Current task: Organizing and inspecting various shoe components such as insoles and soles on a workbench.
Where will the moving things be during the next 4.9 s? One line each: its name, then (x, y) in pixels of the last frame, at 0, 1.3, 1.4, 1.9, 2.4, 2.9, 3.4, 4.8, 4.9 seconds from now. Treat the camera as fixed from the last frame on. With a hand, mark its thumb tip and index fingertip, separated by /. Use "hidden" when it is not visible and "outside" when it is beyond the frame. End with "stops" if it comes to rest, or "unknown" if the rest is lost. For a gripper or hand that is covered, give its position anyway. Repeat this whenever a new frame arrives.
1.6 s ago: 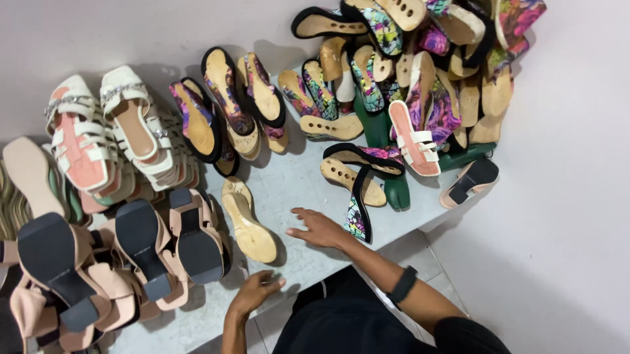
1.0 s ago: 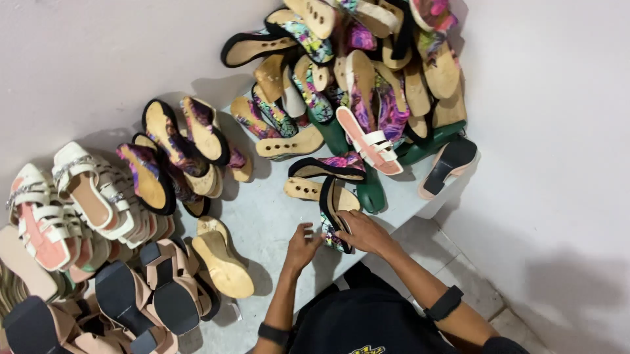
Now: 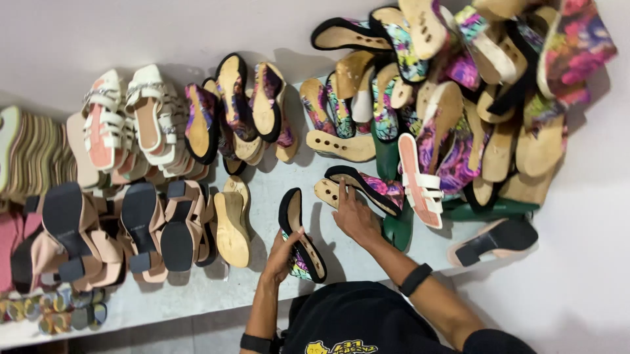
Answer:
black-edged turquoise patterned wedge sole: (300, 239) (302, 227) (300, 223) (312, 206) (262, 204) (272, 209) (290, 249) (267, 249) (268, 250)
pink-purple floral wooden wedge sole: (340, 197) (334, 246) (328, 246) (331, 260) (303, 230) (321, 212) (312, 206) (255, 202) (255, 202)
left hand: (301, 230)/(300, 226) (287, 218)/(306, 209) (287, 218)/(310, 211) (318, 245)/(307, 218) (280, 225)/(280, 212) (299, 230)/(306, 209) (294, 259)/(298, 249) (259, 229)/(249, 213) (257, 229)/(248, 214)
right hand: (333, 216)/(345, 181) (320, 244)/(319, 211) (317, 246)/(317, 213) (311, 240)/(334, 218) (352, 223)/(360, 207) (312, 250)/(315, 218) (326, 216)/(316, 192) (261, 213)/(260, 207) (262, 212)/(263, 209)

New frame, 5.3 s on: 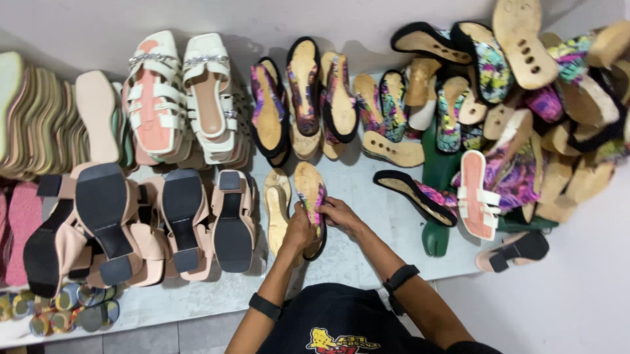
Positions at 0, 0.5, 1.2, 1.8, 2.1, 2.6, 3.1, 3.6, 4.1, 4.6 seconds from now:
pink-purple floral wooden wedge sole: (310, 194) (308, 207) stops
black-edged magenta floral wedge sole: (418, 196) (418, 196) (413, 209) (361, 228) (352, 219) (355, 217) (353, 223) (359, 234) (360, 239) (376, 245)
turquoise patterned wooden wedge sole: (393, 149) (393, 149) (393, 149) (393, 149) (393, 149) (390, 161) (396, 159) (427, 183) (436, 220) (415, 230)
left hand: (314, 223)/(302, 205) (367, 224)/(356, 205) (425, 240)/(423, 223) (393, 241)/(375, 223) (380, 222)/(362, 207) (375, 219)/(356, 197) (370, 220)/(364, 199) (361, 221)/(381, 226) (374, 231)/(384, 234) (393, 239)/(391, 230)
right hand: (317, 208)/(316, 206) (383, 226)/(389, 218) (447, 224)/(444, 218) (421, 193)/(404, 196) (380, 180)/(388, 170) (387, 167)/(389, 148) (397, 169)/(410, 144) (424, 204)/(434, 186) (479, 223)/(476, 196) (442, 223)/(431, 205)

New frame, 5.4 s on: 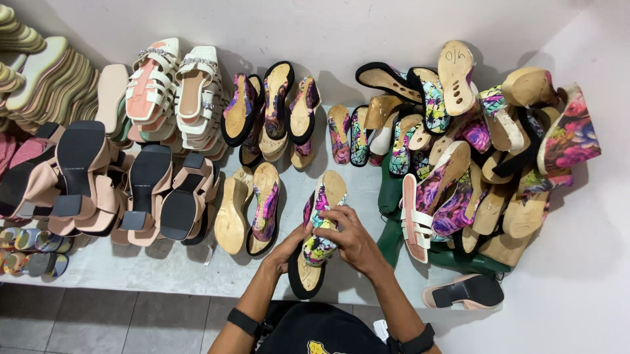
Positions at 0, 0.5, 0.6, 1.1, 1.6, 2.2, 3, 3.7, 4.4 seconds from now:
black-edged magenta floral wedge sole: (306, 265) (309, 272) (314, 272) (331, 264) (353, 242) (313, 191) (304, 189) stops
turquoise patterned wooden wedge sole: (324, 218) (318, 212) (322, 214) (321, 220) (316, 261) (302, 233) (299, 220) stops
left hand: (309, 223)/(321, 221) (308, 234)/(316, 215) (314, 233)/(318, 215) (271, 211)/(305, 213) (314, 282)/(312, 230) (306, 239)/(302, 223) (302, 219)/(303, 219) (303, 226)/(296, 212) (303, 228)/(296, 214)
right hand: (335, 236)/(315, 229) (337, 221)/(346, 199) (333, 223)/(326, 218) (322, 249)/(325, 211) (339, 275)/(319, 233) (319, 226)/(326, 190) (304, 212)/(313, 205) (299, 217)/(312, 203) (299, 218)/(308, 203)

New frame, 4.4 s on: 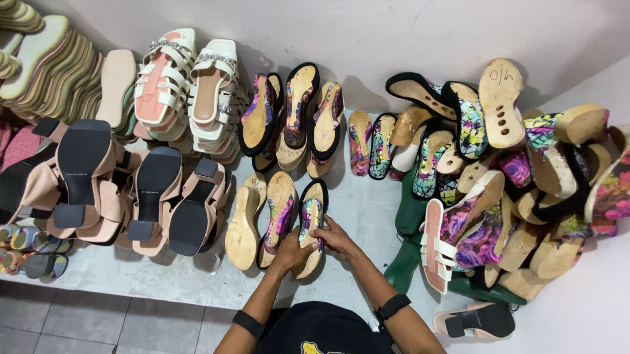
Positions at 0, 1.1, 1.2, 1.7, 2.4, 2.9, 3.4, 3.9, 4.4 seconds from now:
turquoise patterned wooden wedge sole: (310, 236) (308, 230) (309, 229) (316, 209) stops
white-edged purple patterned wedge sole: (359, 143) (359, 143) (359, 143) (359, 143) (370, 134) (352, 184) (344, 198) (328, 203) (331, 216)
black-edged turquoise and yellow wedge sole: (382, 146) (382, 146) (382, 146) (382, 146) (382, 146) (382, 146) (382, 146) (375, 144) (366, 188)
left hand: (317, 246)/(308, 229) (304, 273)/(303, 243) (304, 274)/(304, 242) (328, 241)/(325, 224) (354, 193)/(347, 186) (362, 189)/(342, 172) (364, 203)/(349, 190) (338, 204)/(330, 190) (332, 205)/(336, 201)
right hand: (312, 233)/(321, 214) (315, 242)/(324, 232) (316, 242)/(327, 231) (338, 217)/(351, 211) (364, 154)/(378, 149) (375, 210)/(363, 205) (373, 163)/(388, 156) (369, 159)/(382, 158) (378, 189)/(381, 194)

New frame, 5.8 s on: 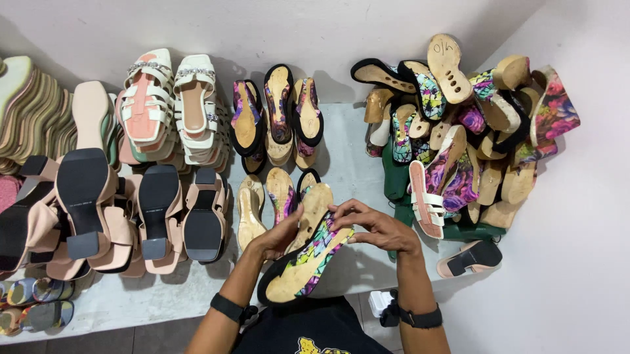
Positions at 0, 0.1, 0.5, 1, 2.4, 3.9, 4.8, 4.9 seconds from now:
white-edged purple patterned wedge sole: (311, 213) (314, 213) (324, 206) (326, 170) (342, 101) (340, 93) (341, 107) (341, 107)
black-edged turquoise and yellow wedge sole: (306, 262) (302, 263) (306, 259) (330, 226) (340, 132) (341, 125) (344, 136) (344, 136)
left hand: (300, 205)/(321, 226) (305, 216)/(318, 224) (317, 261)/(317, 222) (332, 204)/(332, 197) (349, 164)/(322, 164) (352, 152)/(332, 156) (333, 207)/(334, 208) (339, 208)/(339, 207)
right hand: (348, 245)/(332, 228) (341, 248)/(325, 232) (338, 248)/(321, 231) (346, 228)/(345, 206) (342, 145)/(340, 139) (338, 139)/(339, 141) (353, 213)/(366, 204) (359, 217)/(372, 208)

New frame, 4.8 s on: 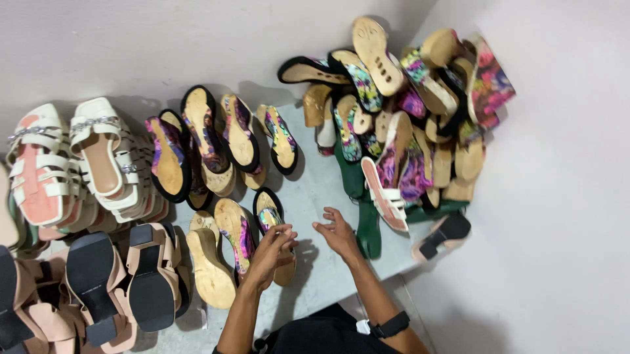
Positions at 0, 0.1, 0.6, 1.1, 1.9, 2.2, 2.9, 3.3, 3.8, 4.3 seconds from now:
white-edged pink floral high wedge sole: (488, 83) (488, 83) (488, 83) (482, 88) (424, 131) (387, 161) (405, 183) (383, 176) (340, 189) (321, 206)
pink floral wooden high wedge sole: (474, 128) (474, 128) (474, 128) (474, 128) (474, 128) (480, 110) (488, 107) (526, 77) (392, 217) (349, 271)
left hand: (286, 231)/(290, 228) (293, 231)/(295, 226) (326, 221)/(329, 214) (411, 182)/(409, 176) (450, 155)/(439, 130) (418, 163)/(404, 149) (428, 180)/(417, 161) (394, 167)/(396, 161) (341, 186)/(355, 191) (332, 233)/(323, 211)
right hand: (314, 224)/(326, 208) (321, 227)/(333, 211) (407, 185)/(424, 172) (480, 126)/(506, 120) (467, 166)/(452, 155) (489, 134)/(484, 140) (499, 128)/(513, 125) (521, 136)/(548, 117) (449, 188)/(433, 178) (374, 231)/(353, 230)

